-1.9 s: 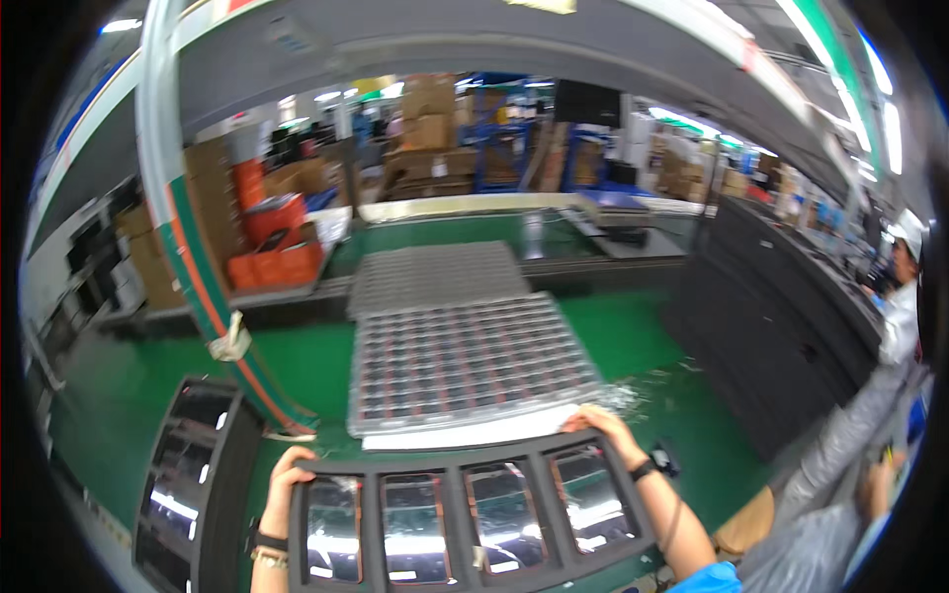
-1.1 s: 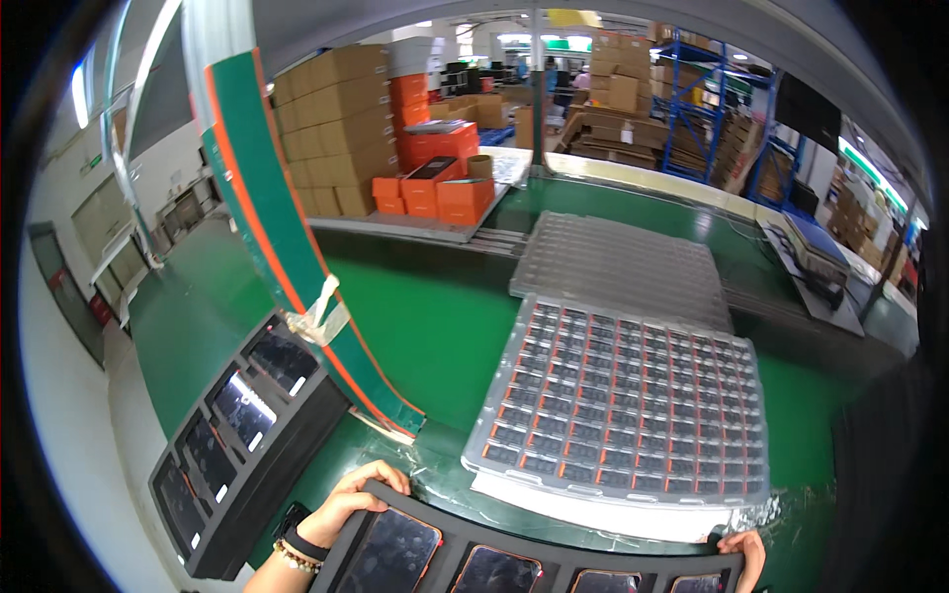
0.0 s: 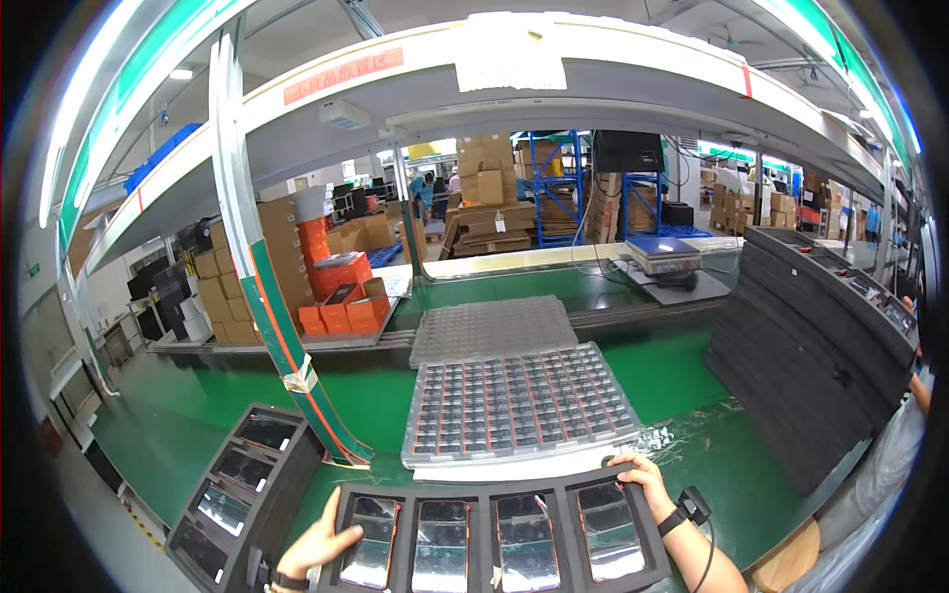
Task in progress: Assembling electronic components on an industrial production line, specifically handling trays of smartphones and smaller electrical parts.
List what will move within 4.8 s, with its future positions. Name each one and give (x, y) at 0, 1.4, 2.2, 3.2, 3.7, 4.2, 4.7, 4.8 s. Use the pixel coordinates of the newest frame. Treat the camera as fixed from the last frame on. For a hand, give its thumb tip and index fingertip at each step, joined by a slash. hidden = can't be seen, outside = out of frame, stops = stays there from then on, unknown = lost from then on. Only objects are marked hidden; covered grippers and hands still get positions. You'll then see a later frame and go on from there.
orange-edged smartphone: (371, 541) (366, 534) (425, 545) (436, 552) (436, 552) (459, 539) (520, 546) (531, 544)
orange-edged smartphone: (442, 546) (424, 541) hidden (450, 564) (459, 559) (468, 552) (510, 548) (520, 544)
orange-edged smartphone: (525, 543) (513, 513) (509, 538) stops
left hand: (362, 534)/(340, 493) (359, 529)/(354, 513) (433, 549)/(403, 518) (436, 541)/(419, 514) (438, 550)/(440, 550) (456, 538)/(472, 545) (526, 550)/(516, 567) (539, 545)/(518, 564)

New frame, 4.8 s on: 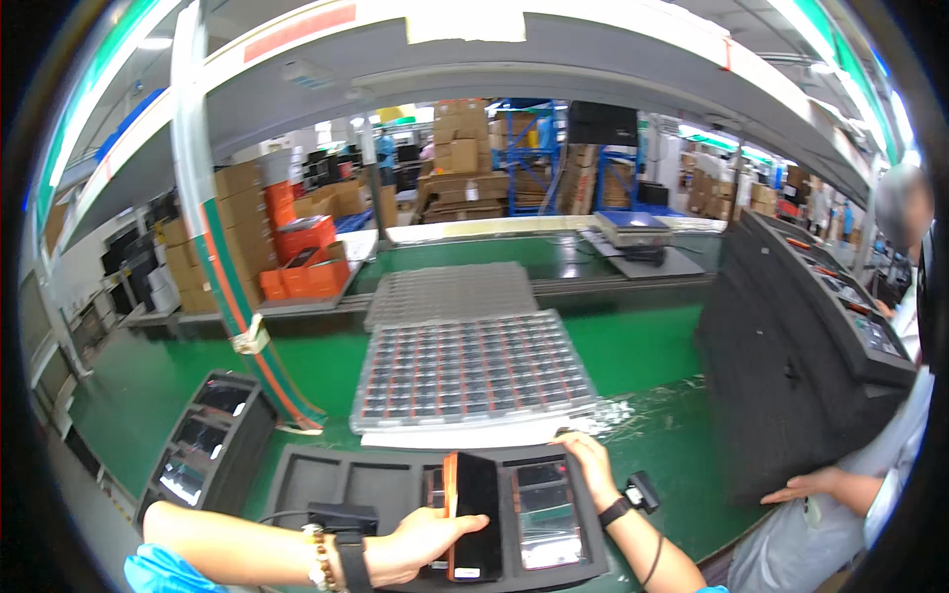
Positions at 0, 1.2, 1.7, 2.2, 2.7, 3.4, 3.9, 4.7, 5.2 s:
orange-edged smartphone: (476, 516) (526, 508) (560, 501) (567, 504) (565, 509) (455, 554) (452, 529) hidden hidden
orange-edged smartphone: (464, 516) (512, 511) (548, 502) (554, 508) (554, 513) (453, 544) (452, 520) hidden hidden
orange-edged smartphone: (437, 495) (512, 513) (551, 501) (559, 509) (559, 524) (424, 528) (411, 507) hidden hidden
orange-edged smartphone: (546, 513) (546, 513) (542, 519) (537, 525) (532, 531) (452, 498) (459, 503) (478, 504) (474, 504)
left hand: (484, 517)/(463, 537) (531, 506)/(531, 521) (570, 496)/(565, 513) (570, 500)/(565, 513) (572, 506)/(568, 518) (427, 561)/(413, 543) (427, 556)/(436, 502) (437, 543)/(438, 497) (435, 544)/(437, 497)
right hand: (570, 443)/(556, 445) (565, 441)/(553, 443) (566, 442)/(555, 444) (569, 446)/(557, 447) (571, 443)/(556, 447) (511, 526)/(509, 454) (477, 538)/(459, 473) (550, 371)/(548, 369) (544, 366)/(542, 363)

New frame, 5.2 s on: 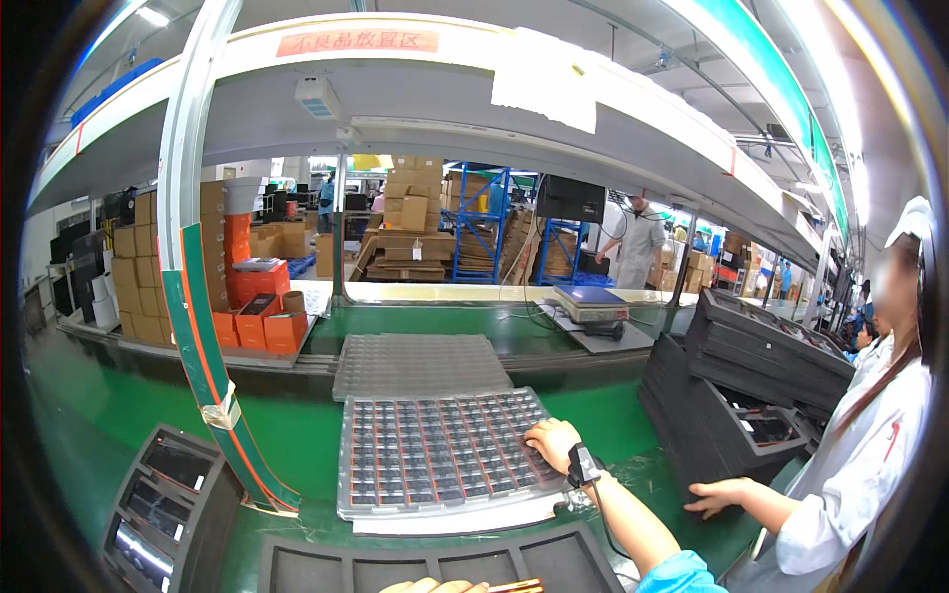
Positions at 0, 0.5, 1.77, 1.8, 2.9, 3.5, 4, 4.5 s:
orange-edged smartphone: (507, 586) (511, 587) (511, 585) (511, 585) hidden hidden (474, 591) outside
right hand: (531, 443)/(528, 439) (530, 433)/(527, 428) (524, 422)/(524, 419) (525, 422)/(525, 419) outside outside/(477, 586) (491, 592)/(484, 582) (501, 592)/(493, 586)

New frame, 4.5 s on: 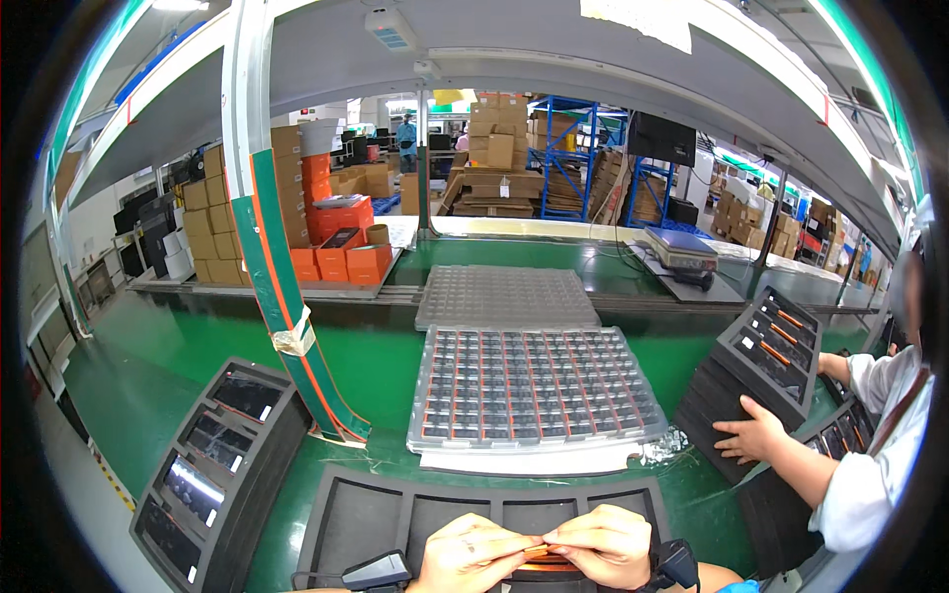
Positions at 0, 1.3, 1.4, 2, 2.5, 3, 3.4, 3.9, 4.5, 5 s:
left hand: (528, 554)/(535, 542) (523, 555)/(524, 546) (523, 555)/(523, 546) (521, 552)/(521, 545) (524, 554)/(526, 544) (537, 565)/(541, 553) (543, 570)/(545, 558) (541, 571)/(547, 559) (530, 561)/(535, 553) (528, 564)/(534, 555)
right hand: (557, 546)/(552, 539) (598, 540)/(600, 537) (597, 540)/(600, 536) (591, 542)/(602, 537) (576, 562)/(587, 542) (568, 566)/(578, 545) (562, 571)/(573, 560) (578, 564)/(577, 553) (604, 548)/(611, 538) (587, 566)/(590, 556)

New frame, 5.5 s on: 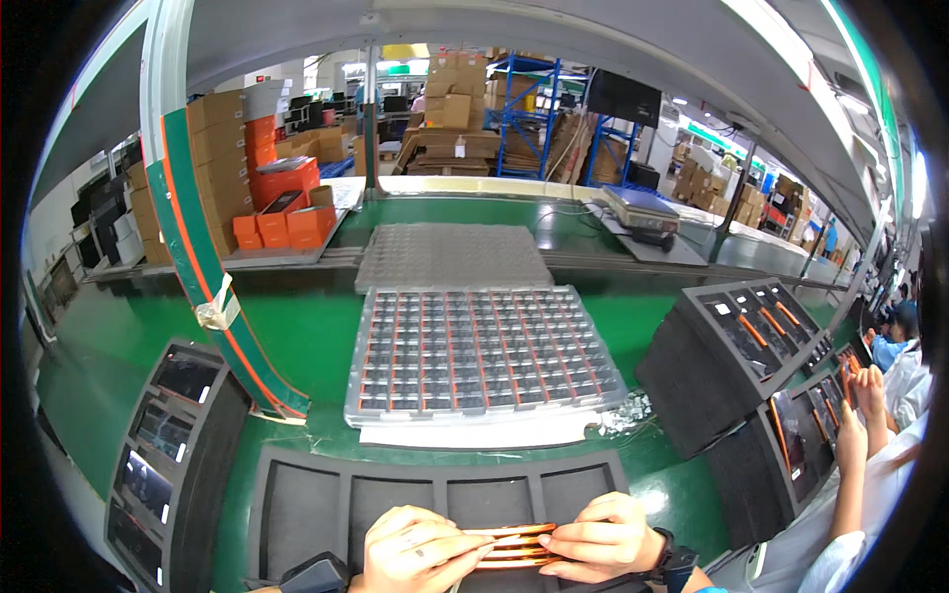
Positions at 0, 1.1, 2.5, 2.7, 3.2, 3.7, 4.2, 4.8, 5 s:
orange-edged smartphone: (504, 563) (499, 570) (506, 576) (506, 577) (507, 576) (507, 576) (508, 577) (504, 570) (506, 522)
orange-edged smartphone: (504, 553) (499, 559) (505, 564) (505, 564) (507, 563) (508, 563) (508, 565) (506, 561) (502, 517)
orange-edged smartphone: (504, 541) (496, 548) (505, 553) (505, 553) (505, 552) (505, 550) (508, 553) (510, 550) (500, 506)
orange-edged smartphone: (501, 531) (490, 537) (500, 540) (500, 541) (498, 541) (498, 539) (501, 540) (516, 536) (498, 493)
left hand: (479, 550)/(480, 545) (479, 568)/(493, 553) (476, 574)/(489, 557) (475, 573)/(488, 556) (494, 574)/(510, 561) (488, 569)/(492, 555) (487, 569)/(492, 556) (492, 565)/(492, 540) (475, 548)/(465, 491)
right hand: (544, 563)/(548, 544) (540, 553)/(540, 543) (558, 584)/(550, 563) (556, 576)/(547, 565) (520, 585)/(523, 574) (559, 567)/(563, 556) (561, 591)/(555, 576) outside/(548, 569) (598, 571)/(558, 529)

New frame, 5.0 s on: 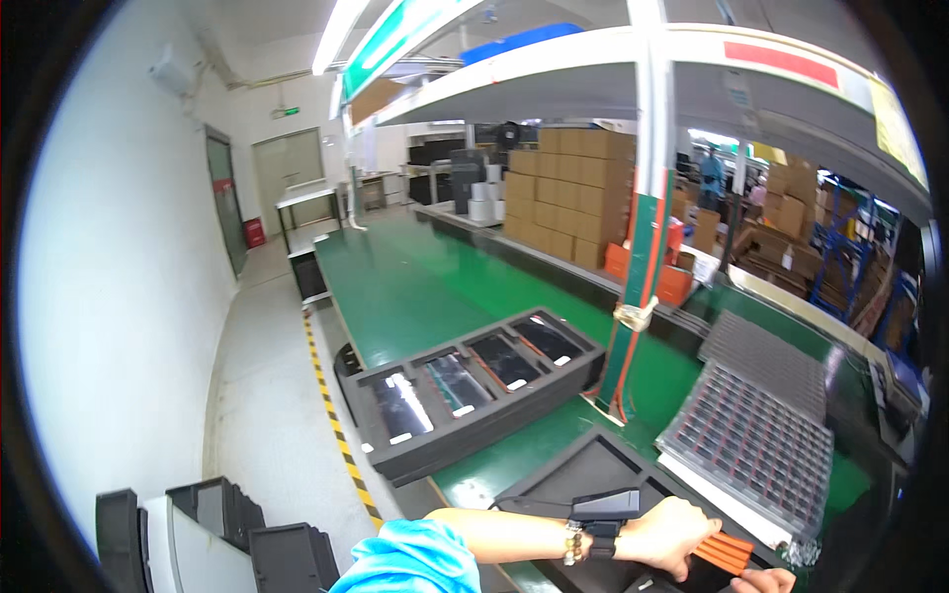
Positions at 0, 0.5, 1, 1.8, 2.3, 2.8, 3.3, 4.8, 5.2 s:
orange-edged smartphone: (712, 562) (698, 516) (693, 558) outside outside outside outside hidden hidden
orange-edged smartphone: (716, 554) (692, 554) (669, 552) (682, 574) (682, 574) (682, 574) (682, 574) hidden hidden
orange-edged smartphone: (721, 547) (687, 548) (655, 547) (644, 543) (637, 537) (637, 537) (637, 537) hidden hidden
orange-edged smartphone: (724, 540) (679, 541) (638, 538) (602, 510) (590, 492) (587, 490) (587, 490) hidden hidden
black foam tray of phones: (477, 374) (477, 374) (477, 374) (477, 374) (477, 374) (479, 373) (502, 387) (738, 538) (725, 539)
left hand: (676, 570)/(707, 527) (702, 511)/(697, 514) (653, 543)/(651, 535) (606, 503)/(604, 495) (588, 486)/(599, 433) (488, 435)/(484, 401) (407, 446)/(405, 435) outside outside
right hand: outside/(742, 576) (680, 546)/(712, 512) (694, 568)/(692, 560) outside/(736, 587) outside/(763, 592) outside outside (794, 566)/(775, 556) (792, 566)/(772, 559)

